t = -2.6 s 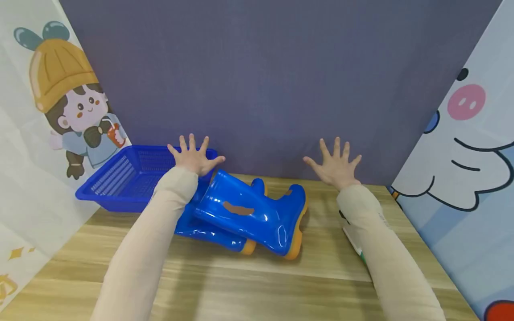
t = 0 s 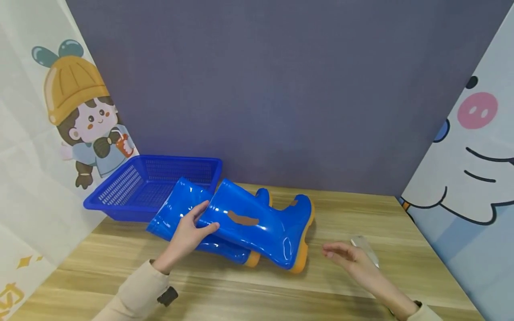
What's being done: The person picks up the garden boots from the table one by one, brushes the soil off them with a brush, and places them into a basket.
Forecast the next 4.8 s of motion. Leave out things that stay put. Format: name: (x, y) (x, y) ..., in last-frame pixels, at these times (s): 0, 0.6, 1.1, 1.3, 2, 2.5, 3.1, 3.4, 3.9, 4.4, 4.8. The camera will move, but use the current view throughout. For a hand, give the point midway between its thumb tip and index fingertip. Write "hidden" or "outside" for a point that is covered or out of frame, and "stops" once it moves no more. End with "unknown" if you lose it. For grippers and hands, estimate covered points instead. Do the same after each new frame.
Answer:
white and green scrub brush: (371, 256) (371, 256) (371, 256) (371, 256) (373, 268) (373, 265) (375, 269) (374, 268) (372, 265) (370, 255) (363, 244)
right hand: (328, 251) (345, 251) (378, 261) (383, 269) (380, 283) (379, 283) (379, 284) (377, 282) (374, 279) (374, 267) (369, 253)

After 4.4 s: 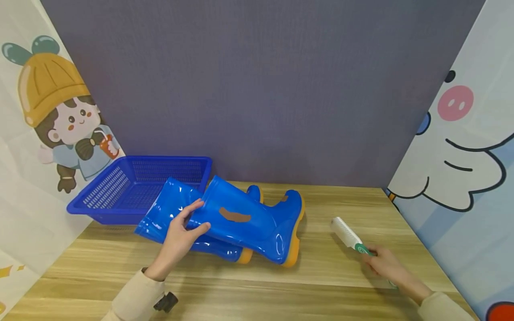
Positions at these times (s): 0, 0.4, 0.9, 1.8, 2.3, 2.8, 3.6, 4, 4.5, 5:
white and green scrub brush: (359, 246) (351, 236) (340, 229) (321, 221) (310, 222) (295, 221) (267, 210) (254, 209) (248, 212) (253, 217)
right hand: (364, 258) (359, 244) (346, 235) (328, 228) (315, 230) (300, 229) (272, 217) (258, 215) (252, 218) (258, 222)

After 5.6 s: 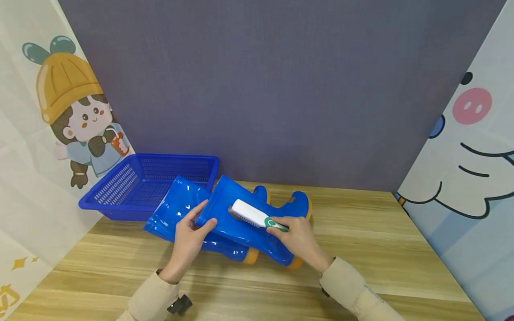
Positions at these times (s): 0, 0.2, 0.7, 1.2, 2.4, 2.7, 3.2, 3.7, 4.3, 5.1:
white and green scrub brush: (266, 220) (266, 221) (262, 211) (257, 215) (265, 215) (262, 216) (268, 220) (272, 219) (264, 215) (267, 215)

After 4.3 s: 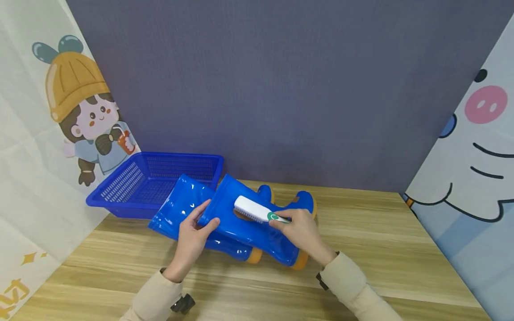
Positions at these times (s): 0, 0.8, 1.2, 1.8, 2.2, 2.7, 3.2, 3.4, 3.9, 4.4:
white and green scrub brush: (267, 215) (271, 214) (263, 208) (265, 214) (271, 219) (278, 217) (268, 215) (270, 217) (275, 222) (281, 215)
right hand: (273, 221) (276, 220) (268, 213) (270, 220) (276, 226) (283, 223) (275, 221) (275, 223) (281, 228) (286, 222)

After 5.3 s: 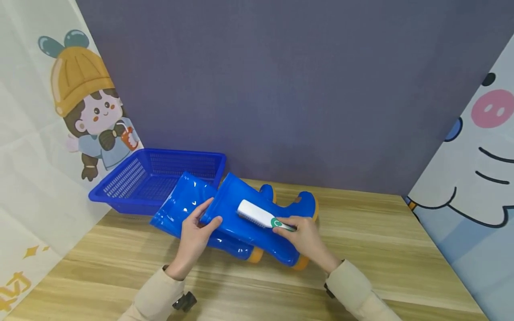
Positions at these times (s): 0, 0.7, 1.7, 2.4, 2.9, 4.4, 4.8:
white and green scrub brush: (271, 221) (281, 224) (273, 221) (284, 225) (291, 223) (285, 224) (290, 226)
right hand: (276, 227) (286, 231) (277, 227) (289, 232) (295, 230) (290, 232) (295, 233)

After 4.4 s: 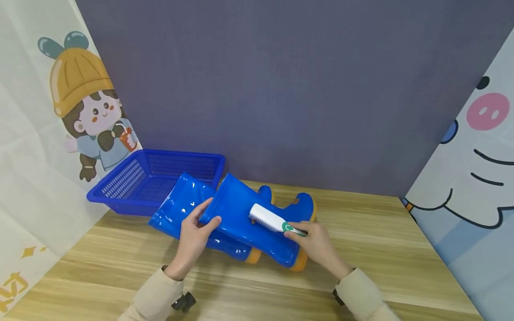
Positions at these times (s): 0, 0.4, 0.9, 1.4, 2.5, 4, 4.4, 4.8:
white and green scrub brush: (283, 225) (288, 227) (298, 228) (284, 222) (298, 220) (300, 223) (321, 225) (306, 217)
right hand: (287, 233) (293, 234) (303, 235) (289, 230) (303, 227) (307, 230) (329, 232) (313, 225)

